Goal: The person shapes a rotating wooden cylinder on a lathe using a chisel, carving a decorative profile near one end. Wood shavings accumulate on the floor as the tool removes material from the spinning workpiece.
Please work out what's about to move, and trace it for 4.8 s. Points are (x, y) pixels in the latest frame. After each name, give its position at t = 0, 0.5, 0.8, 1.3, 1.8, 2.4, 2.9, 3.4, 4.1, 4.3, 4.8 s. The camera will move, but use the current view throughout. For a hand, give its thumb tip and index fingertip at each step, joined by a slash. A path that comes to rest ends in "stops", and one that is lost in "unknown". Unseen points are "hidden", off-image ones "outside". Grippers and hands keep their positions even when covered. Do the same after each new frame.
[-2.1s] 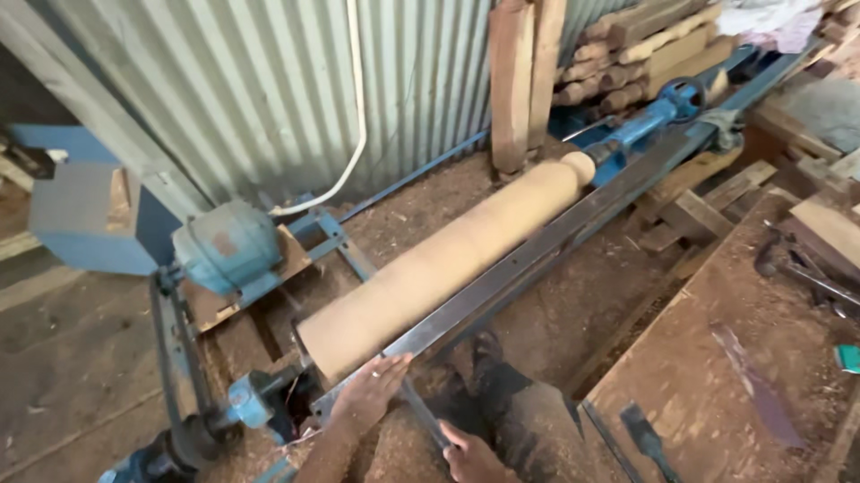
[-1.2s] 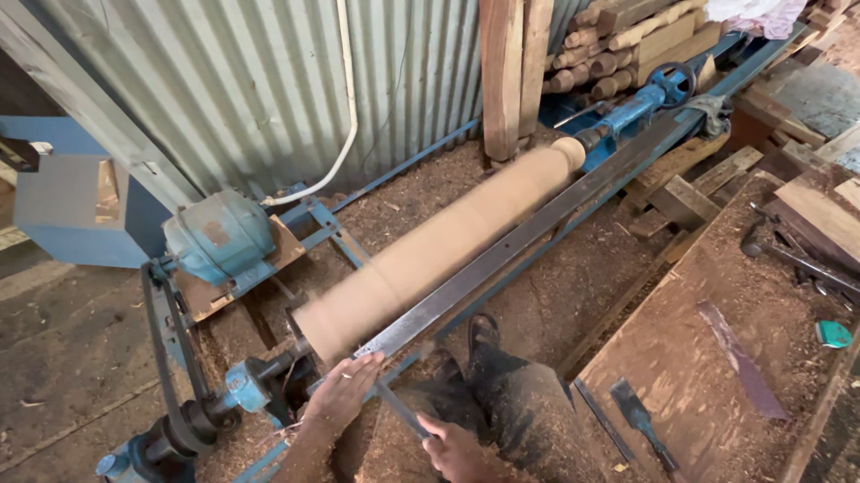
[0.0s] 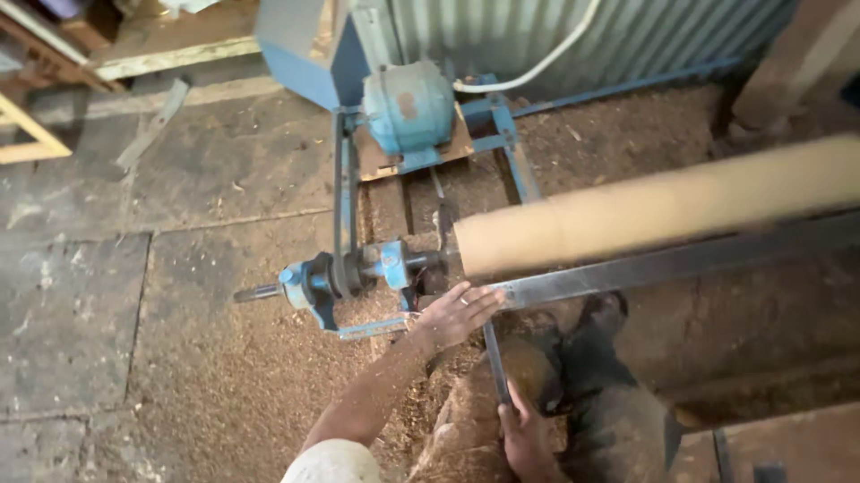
long steel turning chisel: (496, 365) (509, 357) (513, 353) (502, 357) (512, 360) (523, 354) (504, 361) (524, 349) (523, 360) (525, 359) (542, 344)
left hand: (471, 322)/(502, 302) (482, 316)/(503, 292) (485, 314)/(501, 291) (487, 315)/(512, 293) (497, 318)/(515, 293) (497, 316)/(510, 289) (494, 322)/(512, 296) (493, 319)/(505, 292) (513, 318)/(534, 296) (515, 322)/(534, 298) (512, 311)/(526, 284)
right hand: (505, 399)/(515, 375) (519, 400)/(521, 367) (531, 390)/(528, 357) (501, 398)/(510, 370) (514, 403)/(522, 372) (537, 392)/(534, 360) (499, 403)/(509, 374) (546, 389)/(540, 356) (514, 399)/(523, 374) (521, 404)/(529, 375) (556, 388)/(547, 355)

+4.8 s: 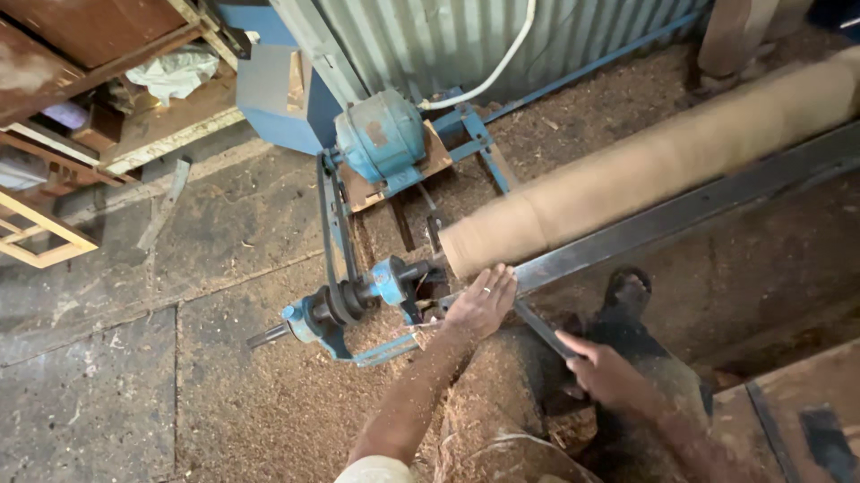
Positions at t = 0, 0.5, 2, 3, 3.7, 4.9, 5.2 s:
long steel turning chisel: (543, 331) (524, 349) (548, 346) (537, 344) (551, 331) (554, 344) (563, 335)
left hand: (506, 306)/(513, 277) (507, 310)/(519, 283) (522, 315)/(539, 288) (508, 314)/(521, 286) (509, 313)/(518, 286) (525, 311)/(541, 284) (523, 308)/(534, 283)
right hand: (568, 372)/(553, 341) (530, 392)/(535, 363) (555, 388)/(559, 360) (549, 385)/(547, 358) (577, 372)/(566, 342) (568, 385)/(567, 354) (587, 371)/(576, 341)

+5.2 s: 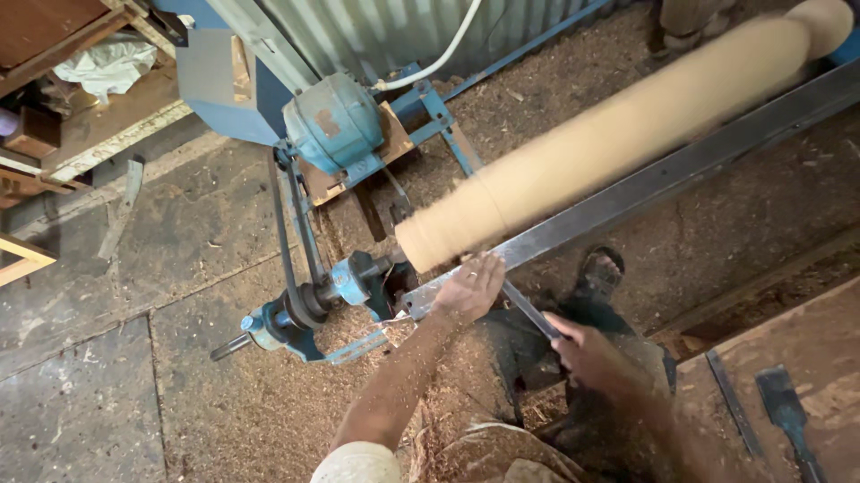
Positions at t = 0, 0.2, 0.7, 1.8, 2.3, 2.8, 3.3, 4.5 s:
left hand: (492, 287)/(501, 261) (494, 288)/(501, 261) (504, 286)/(520, 261) (504, 281)/(511, 255) (502, 282)/(510, 254) (491, 285)/(501, 258) (496, 285)/(507, 257) (500, 280)/(513, 251)
right hand: (554, 346)/(544, 317) (557, 344)/(546, 318) (530, 364)/(533, 338) (563, 342)/(555, 317) (541, 355)/(538, 329) (549, 349)/(541, 323) (533, 357)/(531, 332) (540, 352)/(539, 324)

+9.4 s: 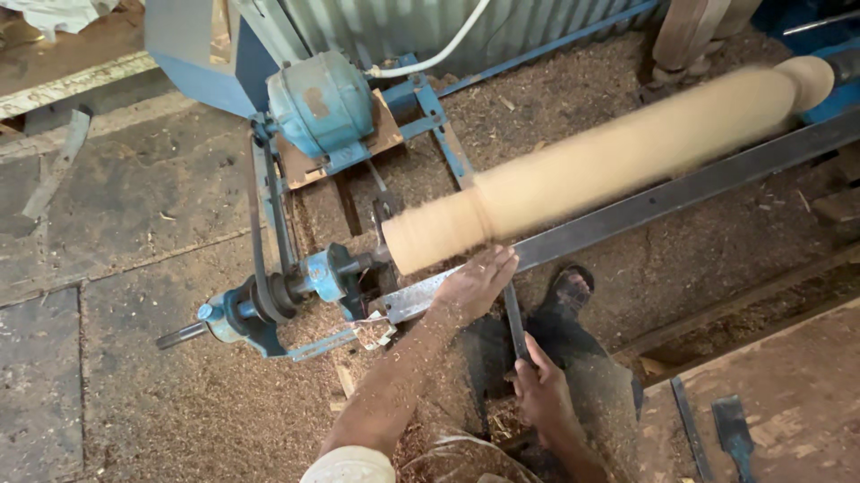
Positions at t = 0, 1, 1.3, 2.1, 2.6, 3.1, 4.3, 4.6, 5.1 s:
long steel turning chisel: (515, 322) (544, 317) (491, 400) (511, 331) (514, 319) (529, 315) (517, 319) (515, 310) (507, 325)
left hand: (496, 284)/(512, 256) (486, 288)/(506, 267) (496, 374)/(498, 343) (510, 333)/(513, 323) (488, 294)/(509, 267) (480, 296)/(496, 268) (473, 302)/(488, 272) (475, 296)/(476, 272) (476, 293)/(483, 269)
right hand: (517, 364)/(520, 337) (576, 353)/(565, 321) (502, 397)/(497, 374) (522, 386)/(516, 387) (518, 355)/(520, 327) (548, 346)/(537, 316) (535, 352)/(533, 325) (539, 343)/(529, 317) (523, 356)/(520, 332)

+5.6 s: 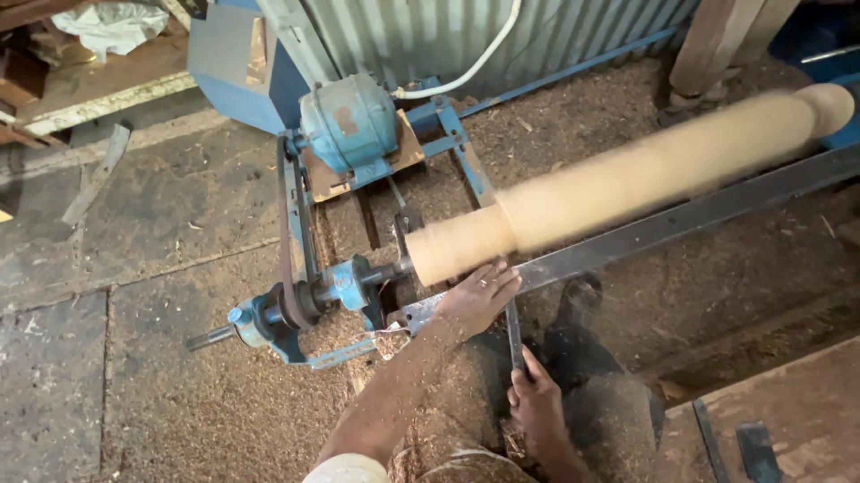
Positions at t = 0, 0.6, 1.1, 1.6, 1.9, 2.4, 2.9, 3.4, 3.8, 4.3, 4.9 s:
long steel turning chisel: (515, 335) (524, 336) (509, 341) (499, 345) (502, 339) (485, 351) (502, 347) (498, 344) (470, 357) stops
left hand: (499, 302)/(515, 279) (487, 310)/(502, 283) (488, 304)/(498, 282) (466, 320)/(474, 292) (466, 314)/(473, 290) (467, 312)/(483, 286) (470, 315)/(474, 289) (468, 311)/(474, 287) (451, 317)/(463, 294) (445, 320)/(449, 296) (445, 316)/(454, 294)
right hand: (514, 375)/(518, 350) (541, 374)/(539, 346) (515, 377)/(518, 353) (510, 380)/(509, 352) (521, 371)/(517, 345) (484, 385)/(490, 362) (522, 382)/(519, 353) (512, 380)/(511, 354) (475, 391)/(483, 367) (497, 384)/(496, 355) (481, 394)/(486, 366)

